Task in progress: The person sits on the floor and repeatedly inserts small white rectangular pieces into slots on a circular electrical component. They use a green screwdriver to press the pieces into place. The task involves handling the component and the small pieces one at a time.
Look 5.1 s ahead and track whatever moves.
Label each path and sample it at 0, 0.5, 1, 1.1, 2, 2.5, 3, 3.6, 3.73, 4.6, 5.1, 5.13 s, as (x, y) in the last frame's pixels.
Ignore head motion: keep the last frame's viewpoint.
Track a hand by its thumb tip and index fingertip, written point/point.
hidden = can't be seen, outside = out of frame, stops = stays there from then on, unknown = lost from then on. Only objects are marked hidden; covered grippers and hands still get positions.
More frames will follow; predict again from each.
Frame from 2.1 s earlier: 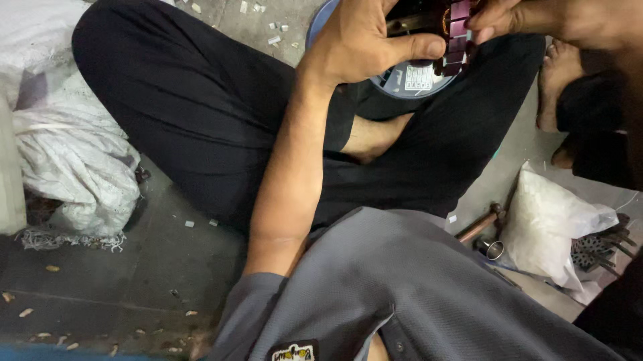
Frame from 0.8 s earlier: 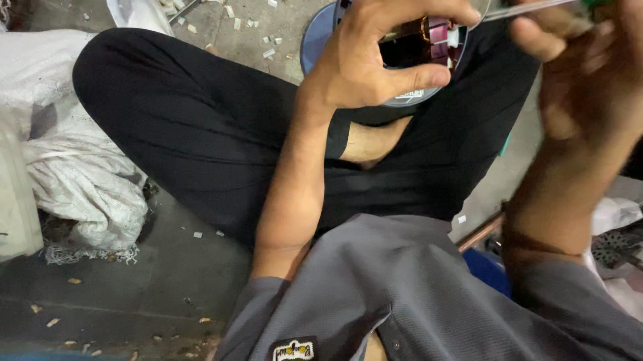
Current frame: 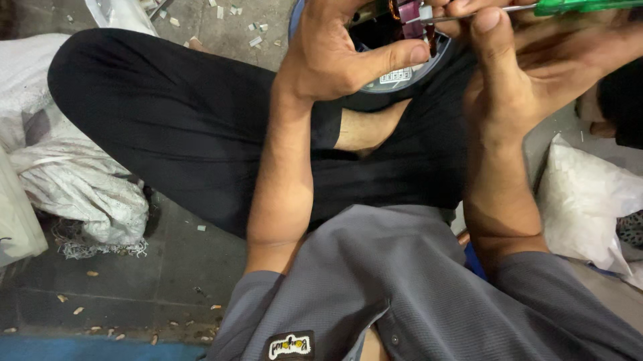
purple stator with copper coils: (412, 18) (406, 23) (405, 15) (403, 13) (416, 14) (406, 26) (388, 18) (411, 14) (413, 13) (405, 17) (397, 17) (395, 17)
green screwdriver: (558, 6) (543, 8) (490, 57) (496, 53) (452, 49) (448, 13) outside outside outside (490, 92) (488, 20) (484, 21)
left hand: (425, 54)/(419, 14) (417, 56)/(407, 20) (415, 45)/(401, 17) (423, 44)/outside (398, 43)/outside (394, 63)/outside (375, 38)/outside (395, 29)/outside (397, 38)/outside (423, 70)/outside (389, 40)/(386, 4) (387, 43)/(386, 6)
right hand: (491, 0)/outside (477, 10)/outside (442, 33)/(519, 65) (448, 30)/(542, 52) outside/(434, 6) (416, 22)/(432, 17) (483, 2)/outside outside outside (458, 68)/(534, 117) (460, 49)/(524, 10) (465, 50)/(533, 9)

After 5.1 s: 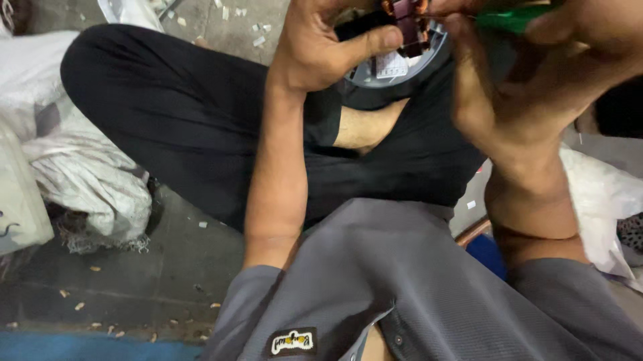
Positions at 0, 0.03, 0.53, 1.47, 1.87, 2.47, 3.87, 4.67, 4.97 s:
purple stator with copper coils: (408, 17) (406, 17) (422, 20) (423, 20) outside stops
green screwdriver: (497, 20) (493, 21) hidden hidden hidden (569, 104) (533, 143) (550, 127) (541, 129)
small white insulation piece: hidden hidden hidden hidden hidden (494, 102) (471, 105) (487, 108) (488, 102)
left hand: (399, 39)/(398, 4) (397, 42)/(397, 6) (405, 24)/(394, 18) (447, 68)/outside (464, 61)/outside (482, 108)/(486, 86) (463, 105)/(472, 91) (477, 111)/(486, 96) (482, 114)/(484, 99)
right hand: (469, 48)/(532, 10) (474, 50)/(541, 10) (504, 35)/outside unknown

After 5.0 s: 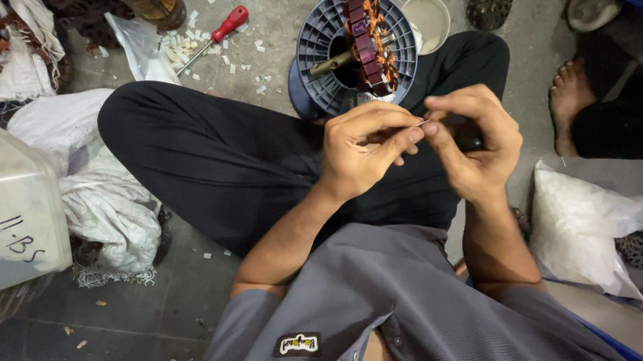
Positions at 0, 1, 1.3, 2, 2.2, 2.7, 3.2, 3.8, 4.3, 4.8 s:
purple stator with copper coils: (370, 44) (370, 44) (370, 44) (364, 60) (369, 59) (380, 57) (378, 54) (379, 59) (373, 53) (370, 52)
green screwdriver: (469, 140) (464, 143) (460, 112) hidden hidden hidden hidden hidden hidden (475, 39)
small white insulation piece: (423, 122) (410, 120) (401, 95) (370, 55) (368, 54) (371, 55) (386, 51) (398, 48) hidden hidden
left hand: (419, 132)/(419, 120) (403, 121)/(404, 114) (381, 115)/(373, 81) (358, 74)/(357, 38) (354, 69)/(352, 45) (361, 58)/(364, 32) (358, 57)/(357, 41) (356, 71)/(352, 58) (350, 68)/(344, 44) (371, 86)/(339, 23)
right hand: (426, 121)/(431, 117) (414, 122)/(425, 111) (401, 96)/(414, 81) (381, 69)/(386, 66) (383, 76)/(386, 70) (380, 85)/(381, 71) (394, 70)/(391, 57) (401, 49)/(400, 48) (419, 34)/(419, 24) (502, 16)/(513, 4)

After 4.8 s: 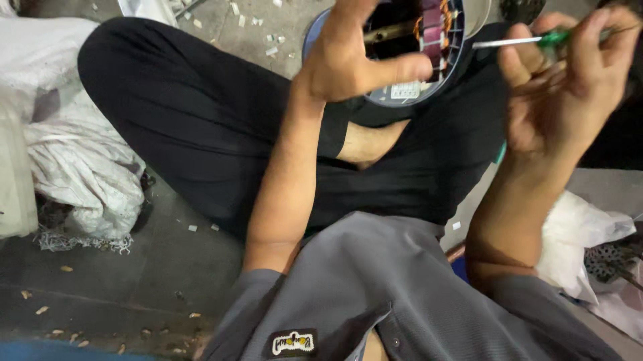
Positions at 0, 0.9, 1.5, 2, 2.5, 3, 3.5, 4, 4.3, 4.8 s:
green screwdriver: (551, 40) (503, 121) (566, 44) (603, 29) (629, 18) (576, 22) (532, 58) (540, 76) (525, 72) (525, 75)
left hand: (428, 73)/outside (417, 51)/(436, 15) (420, 44)/(440, 9) (413, 39)/(425, 5) (423, 43)/(444, 6) (423, 37)/(436, 8) (412, 44)/(405, 36) (415, 40)/(405, 45) (413, 41)/(401, 47) (413, 40)/(404, 40)
right hand: (594, 20)/(604, 8) (470, 91)/(533, 138) (514, 45)/(564, 17) (486, 35)/(490, 24) (550, 14)/(562, 7) (571, 27)/(577, 19) (499, 36)/(510, 31) (494, 52)/(500, 47) (489, 55)/(503, 47) (499, 63)/(526, 55)

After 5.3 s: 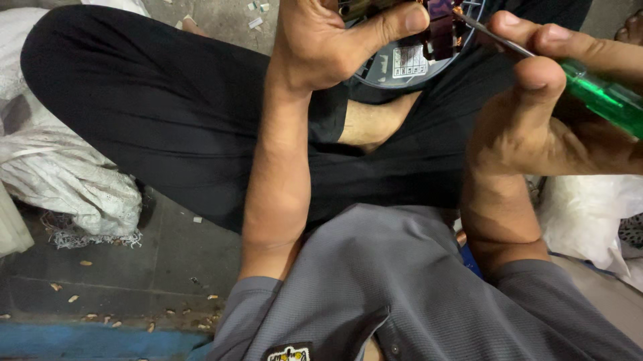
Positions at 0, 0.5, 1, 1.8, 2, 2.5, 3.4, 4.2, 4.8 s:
purple stator with copper coils: (441, 20) (440, 19) (436, 20) (440, 17) (441, 16) (452, 2) (566, 2) stops
green screwdriver: (581, 82) (637, 69) (584, 87) (606, 96) (579, 95) (572, 29) outside (559, 105) (546, 127)
left hand: (422, 17)/(406, 19) (421, 20)/(406, 14) (416, 21)/(404, 16) (418, 22)/(410, 7) (421, 20)/(413, 5) (414, 20)/outside (378, 48)/outside (498, 102)/(505, 86) (487, 92)/(486, 81)
right hand: (534, 65)/(581, 41) (571, 37)/(627, 28) (545, 63)/outside (539, 63)/outside (533, 69)/outside outside outside (501, 111)/(514, 92) (508, 101)/(525, 95)

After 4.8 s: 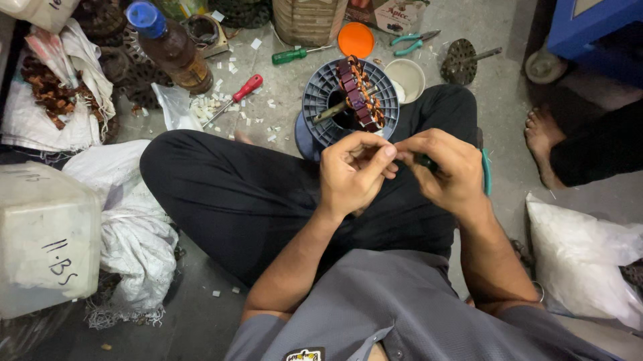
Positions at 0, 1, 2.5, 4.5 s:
purple stator with copper coils: (359, 94) (359, 94) (359, 94) (349, 117)
small white insulation piece: (395, 150) (398, 151) (399, 154) (360, 109)
left hand: (390, 150)/(390, 146) (393, 149)/(392, 146) (394, 153)/(392, 148) (354, 113)/(352, 110)
right hand: (404, 153)/(404, 145) (405, 152)/(408, 147) (406, 155)/(412, 147) (375, 128)/(369, 118)

